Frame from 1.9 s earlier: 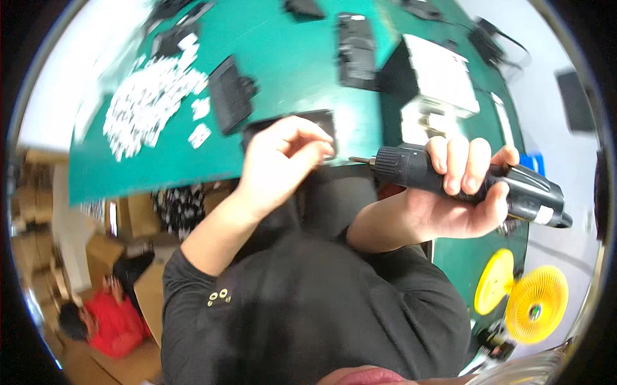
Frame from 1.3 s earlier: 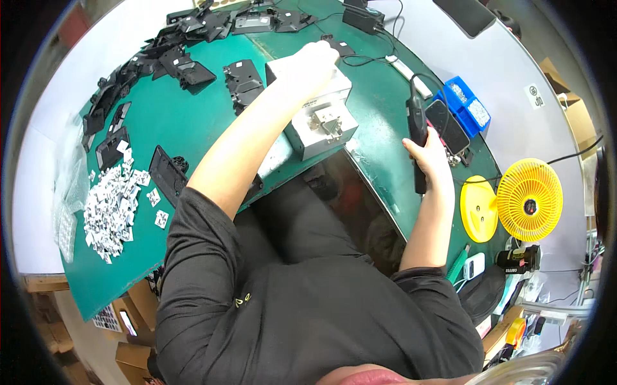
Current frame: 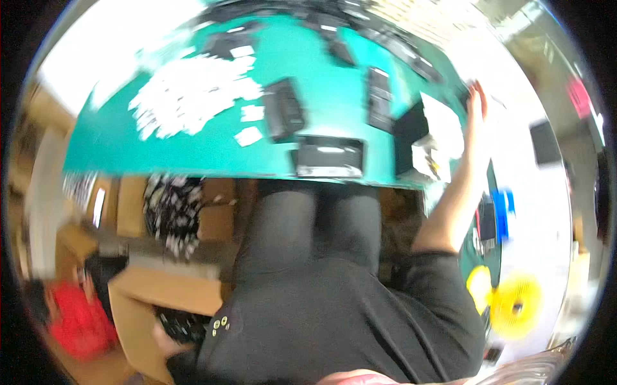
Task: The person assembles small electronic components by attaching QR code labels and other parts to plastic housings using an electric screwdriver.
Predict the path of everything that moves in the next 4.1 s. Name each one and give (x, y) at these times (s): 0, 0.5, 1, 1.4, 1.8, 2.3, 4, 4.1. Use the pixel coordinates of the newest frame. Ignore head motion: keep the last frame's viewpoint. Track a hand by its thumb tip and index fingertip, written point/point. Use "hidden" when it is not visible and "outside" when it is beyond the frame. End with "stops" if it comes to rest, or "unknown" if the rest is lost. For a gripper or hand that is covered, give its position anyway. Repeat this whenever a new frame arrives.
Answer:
left hand: (192, 257)/(183, 244) (189, 237)/(190, 226) (145, 275)/(141, 278) (156, 286)/(152, 295) (172, 295)/(172, 302) (178, 292)/(173, 294) (173, 289)/(171, 288) (174, 288)/(172, 287)
right hand: (475, 95)/(478, 82) (482, 137)/(464, 133) (409, 130)/(385, 91) outside outside outside (238, 236)/(232, 232) (238, 235)/(232, 231)

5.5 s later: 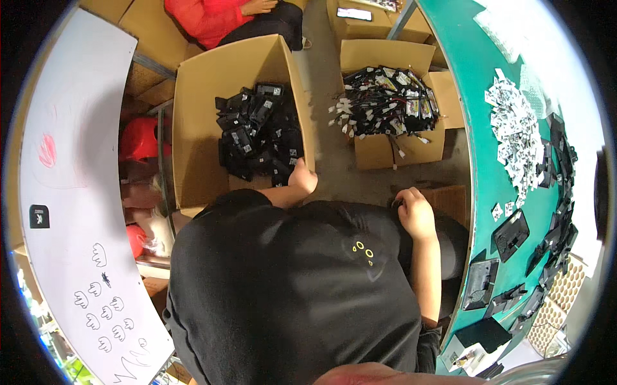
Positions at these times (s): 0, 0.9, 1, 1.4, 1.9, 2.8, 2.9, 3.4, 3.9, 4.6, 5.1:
black plastic housing with speaker and red wire: hidden hidden hidden hidden hidden (260, 81) (308, 87) (477, 269) (477, 321) (487, 322) (488, 318)
left hand: (311, 171)/(305, 160) (308, 169)/(300, 162) (308, 169)/(300, 162) (310, 168)/(301, 162) (309, 168)/(301, 162) (279, 90)/(282, 85) (317, 106)/(321, 98) (488, 257)/(495, 249) (477, 326)/(481, 317) (486, 319)/(492, 317) (489, 310)/(492, 309)
right hand: (405, 207)/(402, 199) (405, 207)/(401, 201) (405, 207)/(401, 201) (404, 208)/(401, 201) (403, 208)/(400, 201) (406, 209)/(403, 202) (410, 202)/(408, 194) (505, 291)/(505, 286) (503, 330)/(506, 323) (492, 344)/(494, 339) (491, 345)/(493, 341)

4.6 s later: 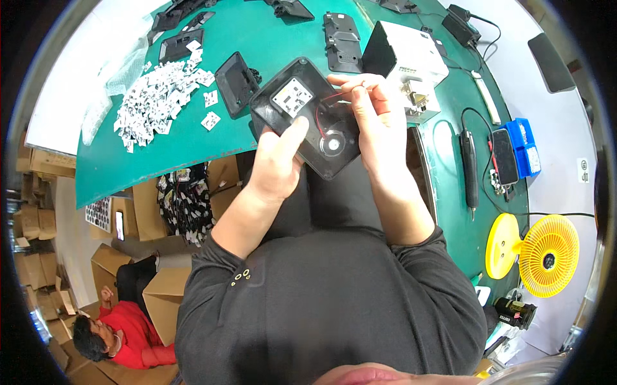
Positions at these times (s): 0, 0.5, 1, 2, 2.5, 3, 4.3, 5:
black plastic housing with speaker and red wire: (310, 117) (305, 117) (310, 112) (525, 5) (505, 22) (498, 24) hidden hidden
left hand: (305, 122)/(311, 101) (298, 115)/(304, 103) (305, 114)/(304, 98) outside/(512, 6) (494, 2)/(501, 18) (489, 7)/(495, 20) unknown

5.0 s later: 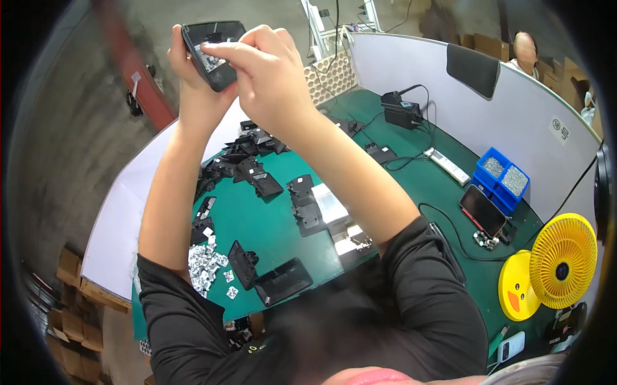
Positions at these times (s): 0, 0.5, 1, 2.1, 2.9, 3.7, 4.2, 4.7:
black plastic housing with speaker and red wire: (218, 53) (211, 62) (214, 65) (236, 75) (299, 46) (513, 54) (517, 66) (516, 69)
left hand: (252, 74)/(174, 34) (235, 80)/(173, 51) (238, 79)/(183, 46) (256, 84)/(219, 46) (280, 102)/(251, 58) (280, 273)/(280, 253) (274, 271)/(269, 249) (274, 272)/(271, 248)
right hand: (242, 64)/(215, 53) (222, 87)/(211, 78) (226, 78)/(215, 74) (259, 81)/(245, 77) (324, 49)/(322, 38) (530, 63)/(531, 63) (534, 73)/(535, 71) (531, 76)/(531, 72)

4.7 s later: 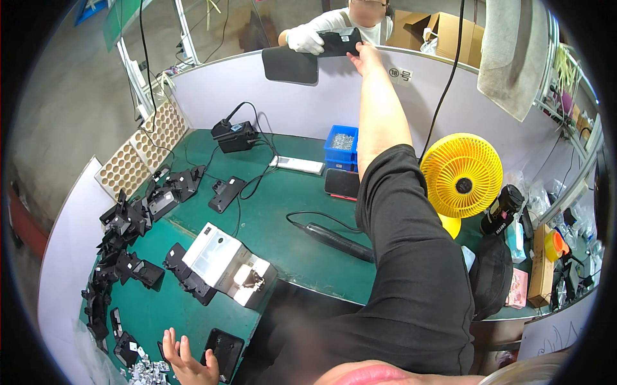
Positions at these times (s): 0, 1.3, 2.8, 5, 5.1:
black plastic housing with speaker and red wire: (338, 42) outside outside stops
left hand: (204, 355)/(183, 339) outside outside stops
right hand: (356, 43)/(355, 39) outside outside outside outside

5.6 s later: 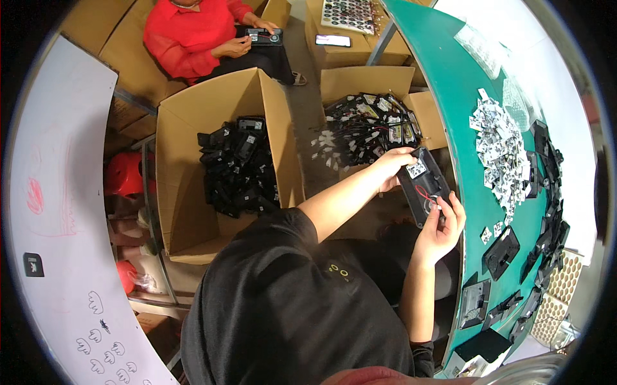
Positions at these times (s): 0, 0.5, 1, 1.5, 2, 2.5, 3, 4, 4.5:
black plastic housing with speaker and red wire: (425, 186) (425, 189) (426, 196) (428, 195) (426, 197) (434, 201) (452, 231) (464, 257) (465, 266)
left hand: (416, 161)/(423, 155) (417, 161)/(421, 159) (419, 168)/(421, 167) (419, 164)/(423, 162) (418, 165)/(421, 163) (419, 170)/(426, 166) (430, 237)/(447, 182) (438, 269)/(471, 231) (441, 275)/(470, 222)
right hand: (436, 207)/(440, 200) (434, 209)/(438, 203) (439, 215)/(442, 210) (441, 216)/(446, 213) (439, 217)/(444, 214) (451, 222)/(456, 219) (474, 254)/(485, 243) (452, 263)/(462, 258) (474, 279)/(480, 279)

